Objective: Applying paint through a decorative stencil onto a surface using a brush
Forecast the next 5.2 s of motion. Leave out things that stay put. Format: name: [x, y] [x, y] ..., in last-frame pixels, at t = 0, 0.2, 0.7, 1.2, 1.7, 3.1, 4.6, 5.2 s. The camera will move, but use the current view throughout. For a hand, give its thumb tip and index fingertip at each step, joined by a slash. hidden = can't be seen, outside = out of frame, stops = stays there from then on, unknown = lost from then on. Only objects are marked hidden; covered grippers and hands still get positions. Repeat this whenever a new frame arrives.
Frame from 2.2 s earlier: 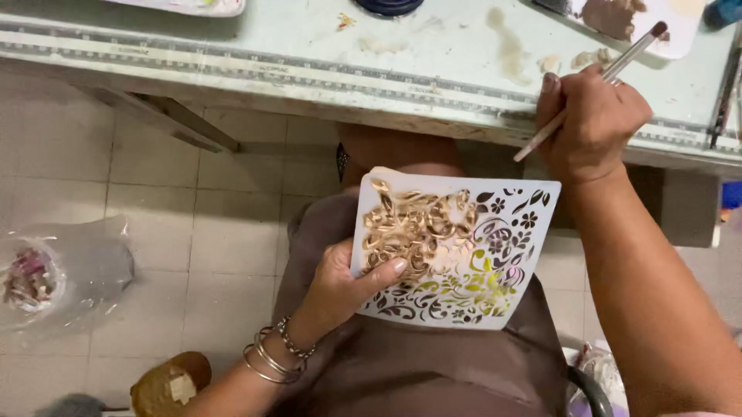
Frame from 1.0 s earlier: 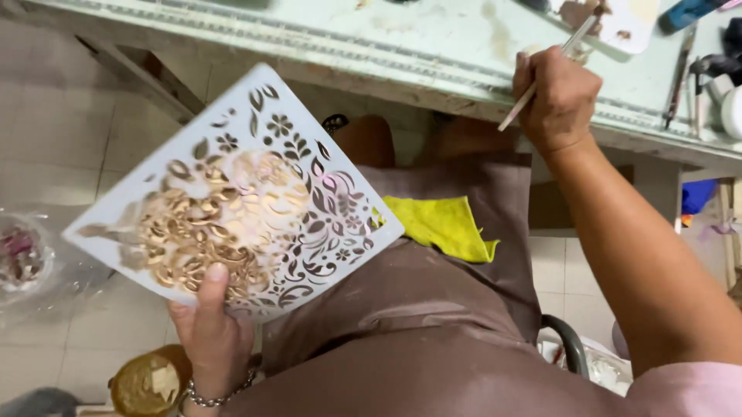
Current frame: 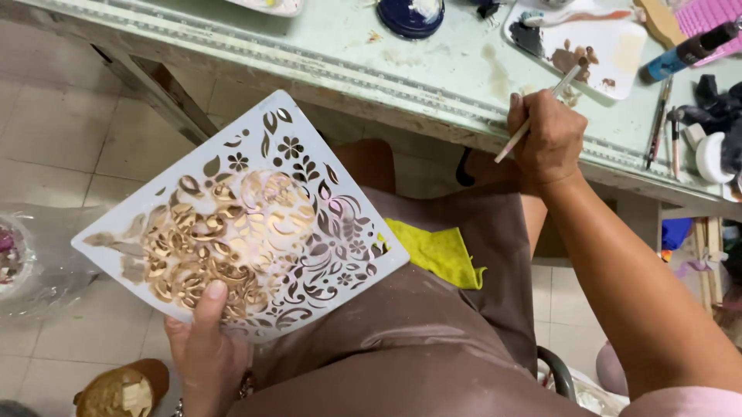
white floral stencil: [253, 222] [248, 224] [262, 231] [267, 232] [299, 232] [484, 221] [468, 213] [470, 208]
wooden-handled paintbrush: [540, 110] [541, 110] [541, 109] [540, 108] [541, 110] [613, 213] [620, 157] [508, 240]
peach-colored craft piece: [230, 243] [226, 244] [242, 249] [245, 249] [273, 241] [452, 208] [443, 200] [446, 194]
left hand: [218, 288]/[187, 255] [215, 291]/[178, 253] [230, 294]/[205, 260] [236, 294]/[211, 259] [264, 285]/[244, 251] [440, 241]/[435, 231] [427, 228]/[430, 214] [437, 225]/[438, 216]
right hand: [520, 96]/[530, 116] [519, 99]/[530, 114] [519, 97]/[529, 114] [519, 96]/[528, 112] [521, 98]/[533, 116] [561, 205]/[599, 203] [619, 125]/[613, 149] [459, 234]/[486, 237]

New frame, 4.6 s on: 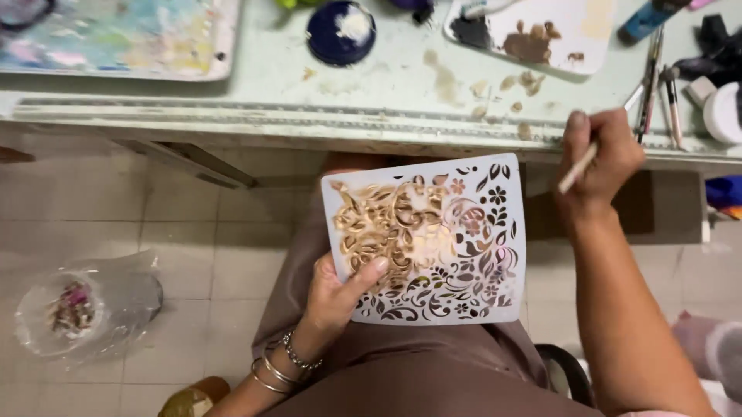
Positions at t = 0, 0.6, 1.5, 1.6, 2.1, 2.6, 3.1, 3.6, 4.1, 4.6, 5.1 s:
white floral stencil: [424, 241] [434, 230] stops
wooden-handled paintbrush: [594, 148] [474, 261] [529, 236] [534, 234] [535, 237] [534, 235] [533, 235] [533, 229] [530, 226] [530, 225] [543, 227]
peach-colored craft piece: [397, 232] [410, 218] [414, 212] [413, 212] [407, 209] stops
left hand: [382, 264]/[387, 247] [401, 254]/[405, 242] [408, 250]/[418, 233] [410, 250]/[416, 230] [403, 248]/[410, 236] [404, 249]/[410, 234] [406, 249]/[421, 210] [420, 241]/[423, 204] [418, 233]/[424, 199] [419, 244]/[426, 198] [416, 244]/[422, 200]
right hand: [584, 113]/[586, 139] [425, 260]/[450, 260] [490, 230]/[494, 221] [479, 231]/[489, 222] [479, 231]/[477, 219] [477, 230]/[480, 220] [478, 228]/[479, 215] [479, 224]/[481, 210] [478, 220]/[482, 205] [478, 219]/[483, 204] [510, 223]/[522, 219]

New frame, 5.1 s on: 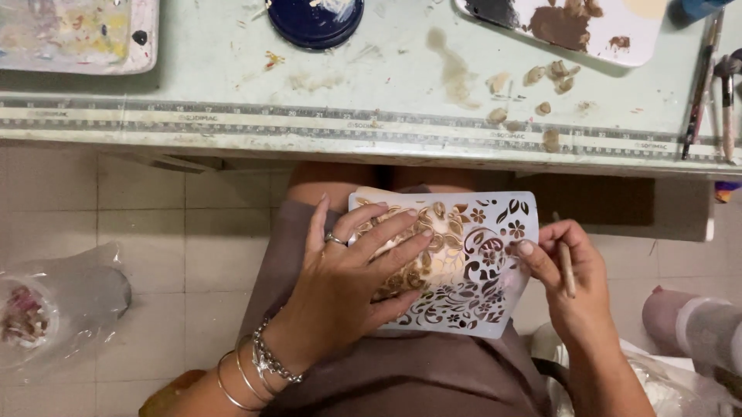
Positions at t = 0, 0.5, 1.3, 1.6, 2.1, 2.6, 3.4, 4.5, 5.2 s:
wooden-handled paintbrush: [563, 255] [600, 287] [622, 125] [609, 119] [544, 286] [593, 251] [561, 248] [559, 254] [562, 258]
left hand: [419, 290]/[428, 241] [418, 288]/[426, 239] [420, 290]/[432, 240] [420, 287]/[429, 237] [415, 281]/[424, 236] [412, 280]/[420, 238] [419, 285]/[425, 239] [410, 266]/[393, 240] [398, 271]/[387, 227]
right hand: [524, 248]/[538, 242] [559, 266]/[581, 257] [579, 120]/[582, 120] [566, 123]/[572, 120] [505, 274]/[497, 267] [572, 227]/[571, 210] [486, 264]/[500, 227] [482, 266]/[488, 234] [483, 270]/[488, 238]

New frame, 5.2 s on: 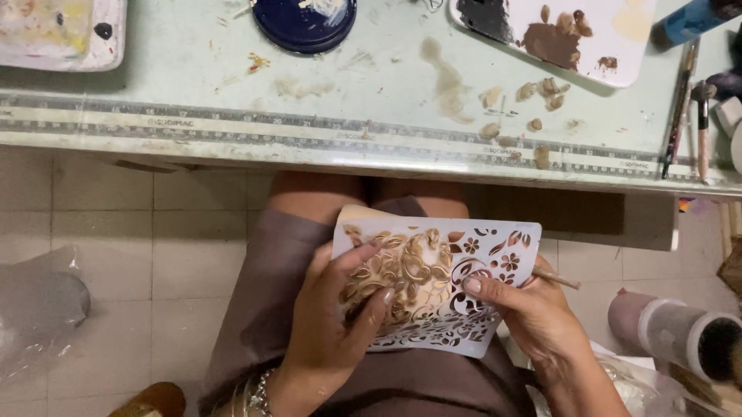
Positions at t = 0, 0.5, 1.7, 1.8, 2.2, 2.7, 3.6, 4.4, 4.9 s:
wooden-handled paintbrush: [547, 276] [548, 278] [543, 271] [543, 272] [542, 268] [542, 265] [533, 259] [510, 332] [485, 328]
left hand: [383, 293]/[373, 246] [385, 293]/[373, 248] [388, 285]/[381, 251] [390, 285]/[383, 247] [391, 285]/[382, 249] [395, 286]/[400, 262] [411, 307]/[402, 262] [404, 309]/[397, 263] [398, 316]/[398, 266]
right hand: [469, 288]/[473, 253] [467, 290]/[474, 257] [471, 281]/[473, 250] [469, 280]/[474, 251] [469, 277]/[475, 250] [469, 275]/[472, 248] [471, 266]/[482, 233] [475, 326]/[478, 317] [451, 316]/[448, 304]

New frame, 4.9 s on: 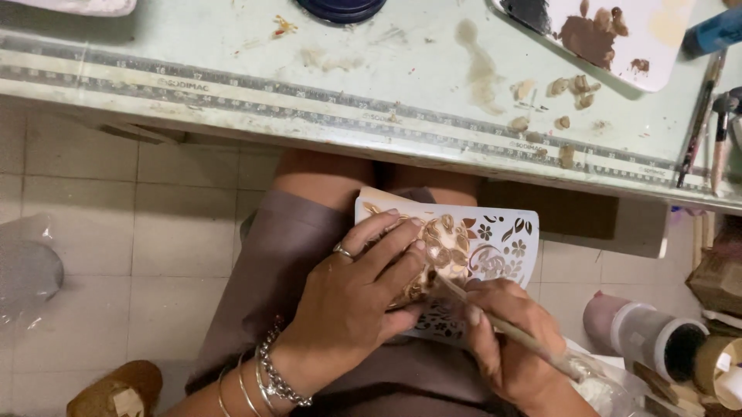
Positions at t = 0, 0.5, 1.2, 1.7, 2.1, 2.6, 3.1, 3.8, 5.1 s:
wooden-handled paintbrush: [507, 328] [506, 327] [512, 327] [507, 339] [508, 345] [509, 332] [490, 354] [485, 353] [501, 319]
left hand: [411, 310]/[419, 259] [414, 309]/[420, 259] [420, 299]/[425, 257] [420, 300]/[424, 255] [424, 297]/[425, 257] [421, 297]/[424, 257] [422, 302]/[424, 257] stops
right hand: [472, 314]/[468, 302] [474, 315]/[474, 296] [480, 313]/[481, 298] [476, 322]/[476, 304] [478, 328]/[482, 314] [480, 312]/[483, 295] [459, 335]/[456, 319] [446, 332]/[445, 312] [461, 304]/[462, 287]

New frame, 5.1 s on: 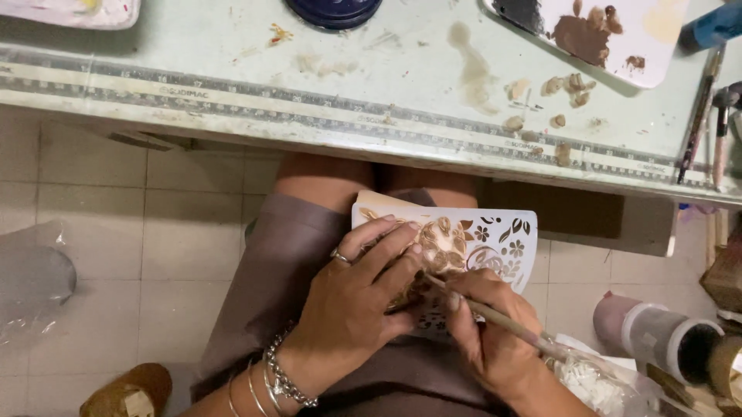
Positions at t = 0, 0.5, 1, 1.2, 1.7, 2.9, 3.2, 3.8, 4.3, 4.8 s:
wooden-handled paintbrush: [496, 316] [635, 247] outside outside outside [551, 230] [536, 222] [532, 215] [534, 279] [548, 287]
left hand: [417, 305]/[418, 258] [429, 303]/[423, 263] [434, 296]/[430, 256] [437, 296]/[428, 260] [440, 291]/[432, 258] [426, 292]/[420, 259] stops
right hand: [457, 302]/[457, 285] [598, 234]/[593, 209] outside outside outside [508, 237]/[502, 234] [495, 232]/[492, 238] [498, 230]/[488, 233] [487, 273]/[485, 261] [501, 277]/[499, 268]

